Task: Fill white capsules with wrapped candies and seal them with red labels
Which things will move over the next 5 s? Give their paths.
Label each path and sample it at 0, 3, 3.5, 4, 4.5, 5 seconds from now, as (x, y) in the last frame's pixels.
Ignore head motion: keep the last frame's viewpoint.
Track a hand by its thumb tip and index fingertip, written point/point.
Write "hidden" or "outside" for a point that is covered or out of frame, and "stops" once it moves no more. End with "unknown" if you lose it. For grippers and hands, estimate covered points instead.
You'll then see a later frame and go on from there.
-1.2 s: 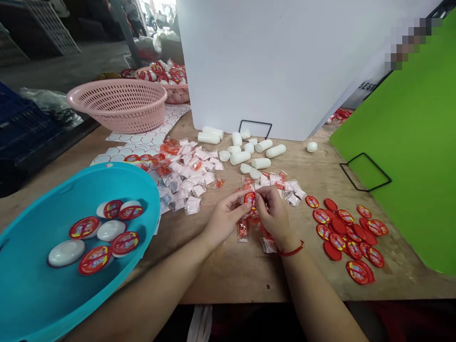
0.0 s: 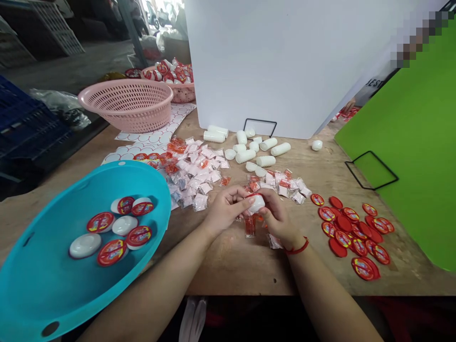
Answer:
white capsule with red label: (254, 202) (146, 218) stops
white capsule shell: (260, 172) (227, 178) (226, 178) (233, 182) (241, 188) (238, 192)
red wrapped candy: hidden hidden hidden (258, 180) (248, 189) (243, 189)
left hand: (259, 198)/(249, 201) (228, 177)/(226, 169) (231, 178)/(228, 170) unknown
right hand: (261, 208)/(256, 195) (243, 193)/(245, 183) (241, 210)/(238, 206) (252, 181)/(254, 182) (244, 190)/(245, 183) (248, 194)/(246, 171)

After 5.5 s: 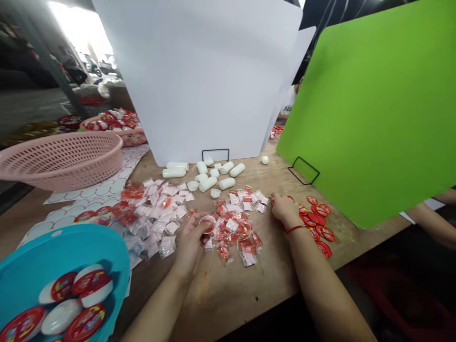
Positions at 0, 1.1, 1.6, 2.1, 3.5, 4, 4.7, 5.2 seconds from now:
white capsule shell: (207, 225) (211, 221) (214, 215) (214, 217) (88, 306) (71, 313) stops
white capsule shell: (215, 193) (215, 193) (215, 193) (215, 193) (215, 193) hidden hidden (171, 211)
red oval label: hidden (212, 219) (213, 210) (213, 212) (82, 297) (71, 310) stops
left hand: (213, 219)/(207, 214) (208, 216)/(207, 215) (204, 215)/(207, 212) (209, 216)/(204, 215) unknown
right hand: (276, 201)/(273, 196) (206, 231)/(204, 214) (213, 215)/(209, 208) (206, 229)/(206, 214) outside/(52, 289) (160, 254)/(164, 207) (209, 199)/(211, 198) (193, 217)/(194, 210)

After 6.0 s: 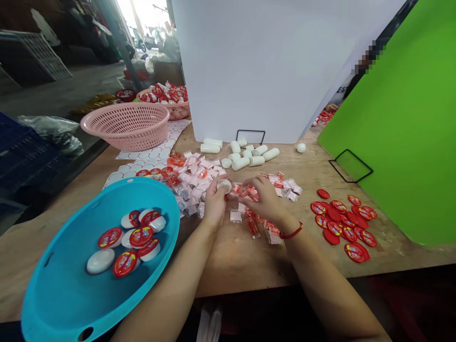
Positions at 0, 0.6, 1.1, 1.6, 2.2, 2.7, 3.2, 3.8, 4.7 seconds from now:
white capsule shell: (224, 187) (224, 188) (228, 189) (228, 189) (236, 190) (246, 198) (251, 202) stops
red wrapped candy: hidden hidden hidden (241, 185) (239, 187) (250, 197) (253, 201) hidden hidden
red oval label: hidden hidden hidden hidden (325, 209) (322, 207) (282, 202) (255, 199) (257, 196)
left hand: (230, 184)/(228, 176) (224, 178)/(226, 177) (233, 184)/(232, 181) (230, 185)/(227, 182) (244, 191)/(240, 183) (255, 198)/(247, 191) (259, 202)/(249, 194) (251, 200)/(249, 196) (257, 202)/(254, 193)
right hand: (239, 201)/(239, 190) (238, 199)/(235, 197) (242, 180)/(237, 176) (241, 187)/(239, 189) (240, 190)/(237, 189) (307, 204)/(308, 188) (277, 206)/(274, 193) (246, 207)/(244, 194) (252, 209)/(254, 207)

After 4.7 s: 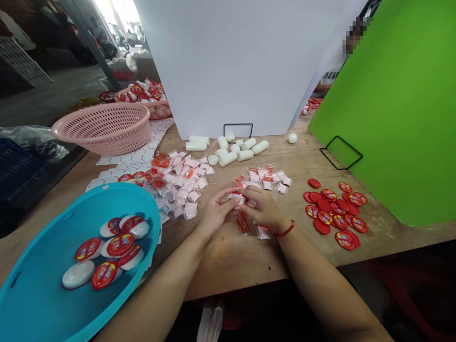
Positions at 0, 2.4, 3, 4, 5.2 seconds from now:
white capsule shell: (236, 199) (140, 238) stops
short stack of white capsule shells: (213, 160) (213, 160) (213, 160) (213, 160) (223, 190)
left hand: (241, 198)/(240, 189) (228, 226)/(230, 196) (222, 200)/(220, 187) (214, 199)/(212, 185) (225, 195)/(222, 183)

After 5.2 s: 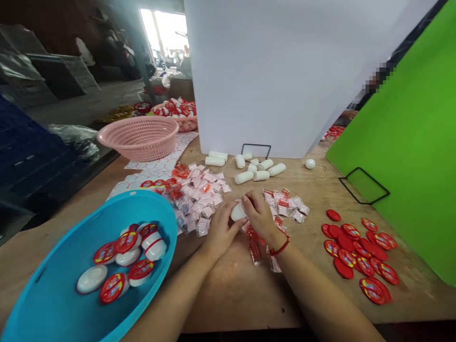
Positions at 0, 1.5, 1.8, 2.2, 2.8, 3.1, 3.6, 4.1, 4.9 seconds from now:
long stack of white capsule shells: (244, 178) (244, 178) (244, 178) (243, 177) (233, 197) (236, 210) (232, 214) (229, 201) (231, 212)
left hand: (241, 216)/(240, 204) (208, 200)/(218, 208) (222, 203)/(216, 204) (225, 213)/(220, 201) (235, 214)/(214, 191) (234, 215)/(230, 205) (239, 215)/(238, 208) (232, 209)/(229, 194) (241, 216)/(230, 208)
right hand: (241, 197)/(242, 202) (241, 205)/(239, 195) (226, 235)/(225, 223) (247, 184)/(244, 173) (232, 197)/(231, 192) (227, 210)/(232, 198) (253, 195)/(250, 194) (249, 196)/(247, 185) (241, 205)/(234, 200)

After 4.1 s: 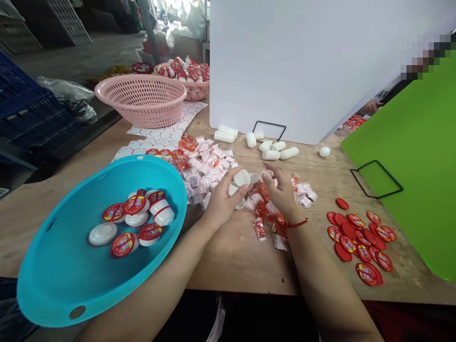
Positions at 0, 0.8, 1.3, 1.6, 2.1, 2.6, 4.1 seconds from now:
long stack of white capsule shells: (241, 179) (242, 189) (230, 183) (243, 187) (231, 182) (241, 183) hidden
white capsule shell: hidden hidden (239, 202) (239, 202) (239, 202) hidden (245, 235)
left hand: (248, 185)/(244, 170) (255, 194)/(244, 184) (242, 179)/(235, 172) (256, 190)/(250, 181) (236, 185)/(232, 167) (244, 185)/(240, 179) (256, 249)/(255, 226)
right hand: (264, 175)/(261, 164) (257, 182)/(248, 177) (257, 180)/(253, 175) (254, 182)/(252, 179) (268, 178)/(267, 172) (249, 182)/(247, 180) (259, 229)/(259, 228)

